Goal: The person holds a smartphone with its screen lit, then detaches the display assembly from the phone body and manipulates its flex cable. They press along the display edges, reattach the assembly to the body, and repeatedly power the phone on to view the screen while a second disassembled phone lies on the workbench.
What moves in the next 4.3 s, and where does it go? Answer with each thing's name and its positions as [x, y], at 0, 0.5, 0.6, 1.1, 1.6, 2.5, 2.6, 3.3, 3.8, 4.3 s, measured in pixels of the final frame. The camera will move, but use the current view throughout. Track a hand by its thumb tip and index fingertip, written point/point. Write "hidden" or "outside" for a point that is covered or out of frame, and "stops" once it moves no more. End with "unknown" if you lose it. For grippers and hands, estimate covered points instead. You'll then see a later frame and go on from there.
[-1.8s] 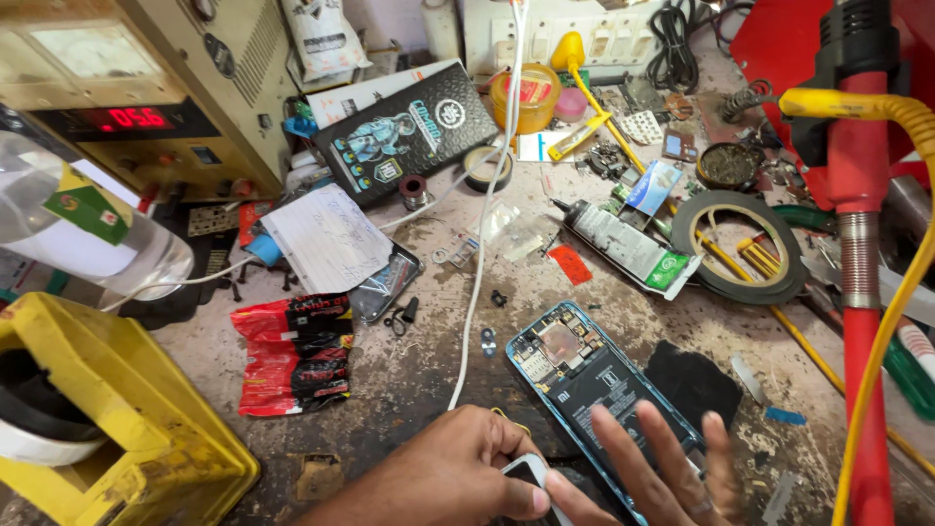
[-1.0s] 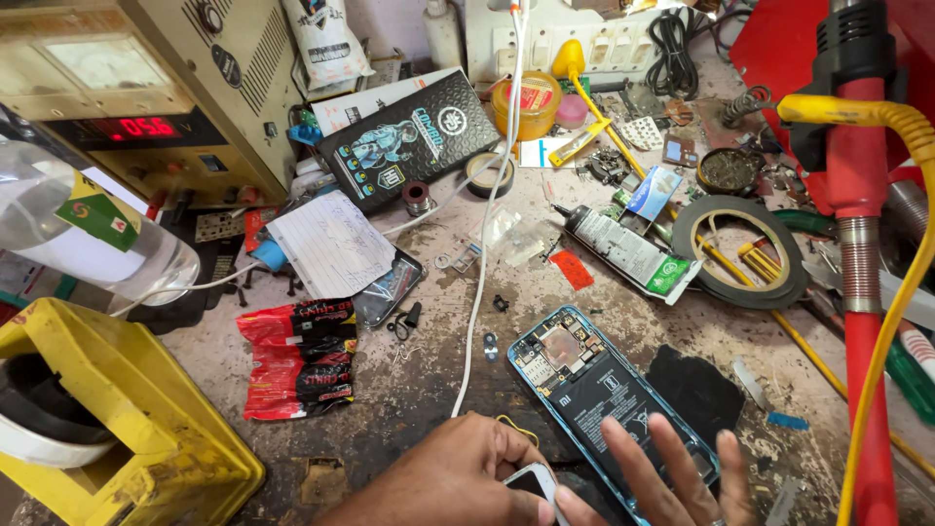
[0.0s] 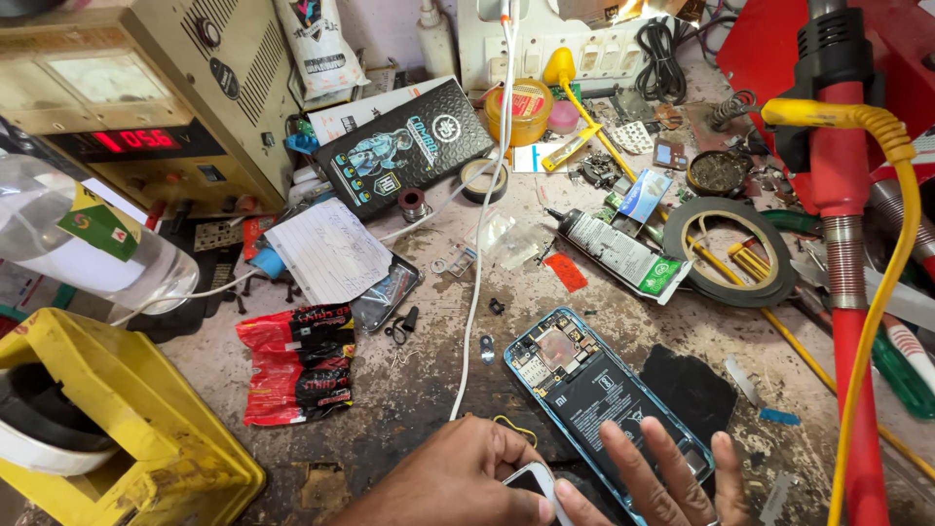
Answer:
right hand: [584, 525]/[560, 473] [600, 517]/[572, 470] [611, 525]/[588, 477] [563, 517]/[541, 461] [598, 467]/[612, 450] [556, 516]/[553, 476] [561, 515]/[547, 467] [548, 504]/[523, 480] [613, 486]/[576, 467] [577, 512]/[563, 490]

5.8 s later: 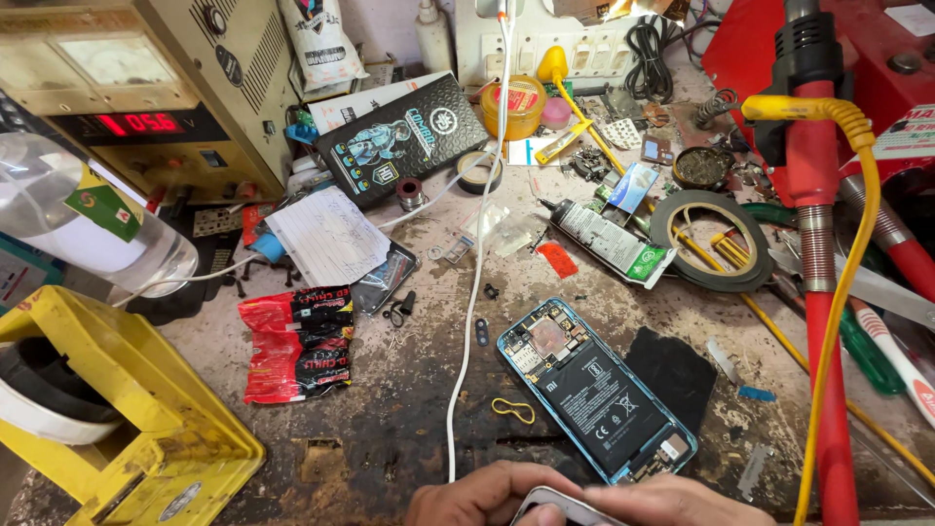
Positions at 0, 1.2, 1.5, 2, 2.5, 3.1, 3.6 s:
white smartphone display assembly: [567, 513] [561, 519] [569, 513] [583, 512] stops
left hand: [553, 511]/[559, 487] [569, 505]/[560, 476] [558, 483]/[558, 476] [581, 488]/[565, 492] [600, 493]/[578, 494] [601, 504]/[584, 494] [584, 490]/[579, 499]
right hand: outside/[601, 495] outside/[627, 490] [665, 519]/[640, 441] [693, 508]/[652, 422] [669, 512]/[661, 446] [693, 506]/[658, 443] [695, 504]/[661, 440]

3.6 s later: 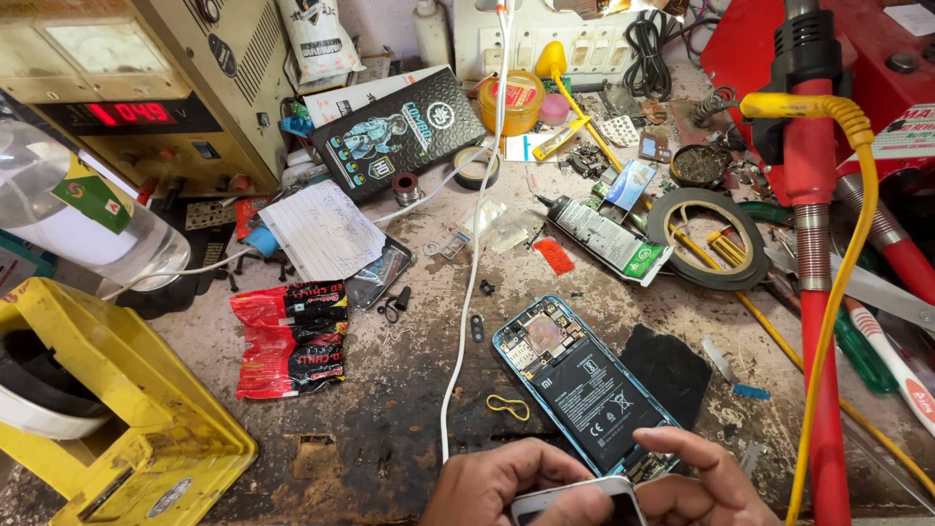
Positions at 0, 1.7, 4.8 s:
white smartphone display assembly: [579, 507] [608, 516] [590, 521]
left hand: [578, 487]/[573, 496] [580, 520]/[593, 507] [558, 508]/[578, 453]
right hand: [688, 501]/[655, 437] [740, 485]/[637, 441] unknown

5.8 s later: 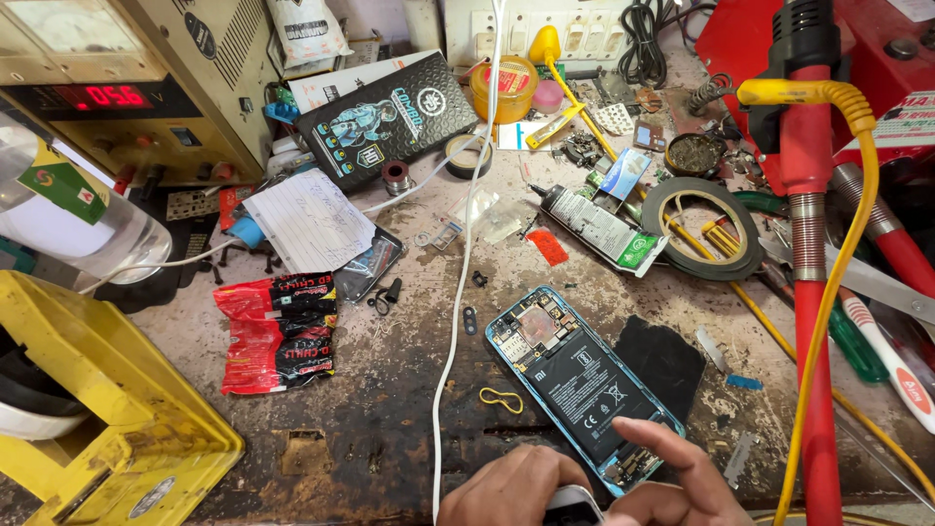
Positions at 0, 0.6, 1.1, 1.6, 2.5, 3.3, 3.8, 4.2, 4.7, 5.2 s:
white smartphone display assembly: [570, 510] [583, 510] [546, 508] [580, 508] [638, 507] [614, 507] [602, 510] [592, 509] [467, 517] [495, 469]
left hand: [605, 497]/[569, 491] [570, 446]/[540, 481] [601, 499]/[568, 470] [516, 416]/[506, 427] [589, 509]/[596, 461] [590, 497]/[589, 483] [584, 501]/[582, 486] [582, 501]/[583, 480] [528, 525]/[535, 493] unknown
right hand: [629, 513]/[632, 432] [711, 495]/[619, 431] [714, 492]/[623, 429] unknown

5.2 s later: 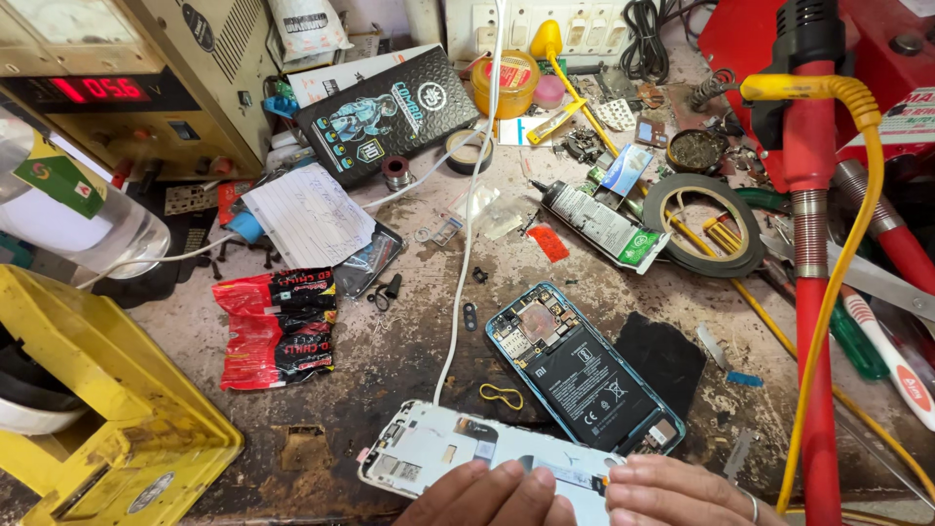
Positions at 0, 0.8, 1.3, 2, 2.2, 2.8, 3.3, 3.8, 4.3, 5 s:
white smartphone display assembly: [494, 465] [525, 497] [522, 494] [530, 489] [512, 501] [577, 495] [575, 501] [550, 500] [586, 508] [588, 505]
right hand: outside/[617, 504] [638, 502]/[643, 458] [644, 482]/[641, 448] [643, 484]/[643, 451] [629, 496]/[624, 471] [618, 512]/[615, 471] outside/[606, 490] outside/[597, 498] outside/[628, 477] outside/[624, 482]

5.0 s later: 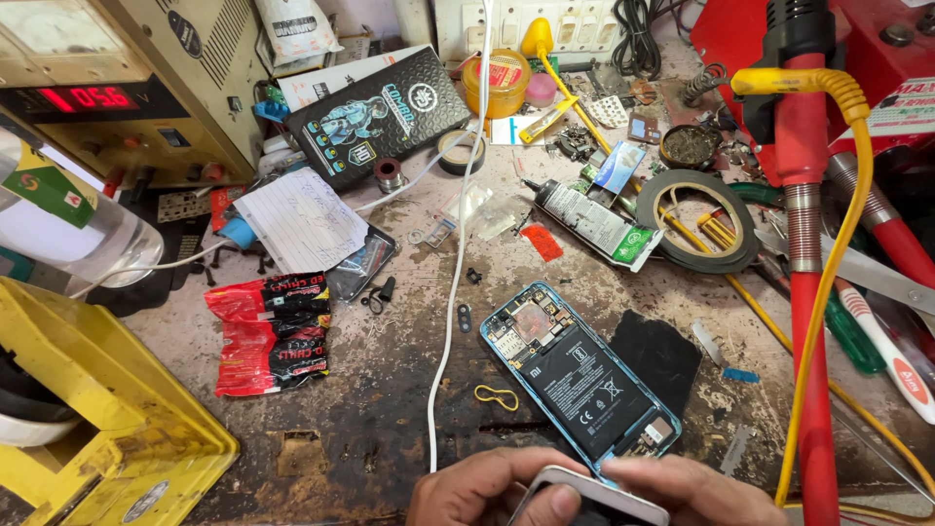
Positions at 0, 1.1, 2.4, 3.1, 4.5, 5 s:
white smartphone display assembly: [589, 504] [572, 435] [608, 407] [607, 409] [621, 420] [623, 424]
left hand: [563, 491]/[566, 466] [472, 441]/[504, 414] [490, 432]/[456, 349] [496, 434]/[450, 350] [519, 441]/[477, 355] [523, 454]/[520, 382]
right hand: outside/[625, 480] [663, 469]/[672, 431] [711, 398]/[692, 369] [709, 398]/[692, 368] [724, 403]/[706, 386] [707, 410]/[709, 352]

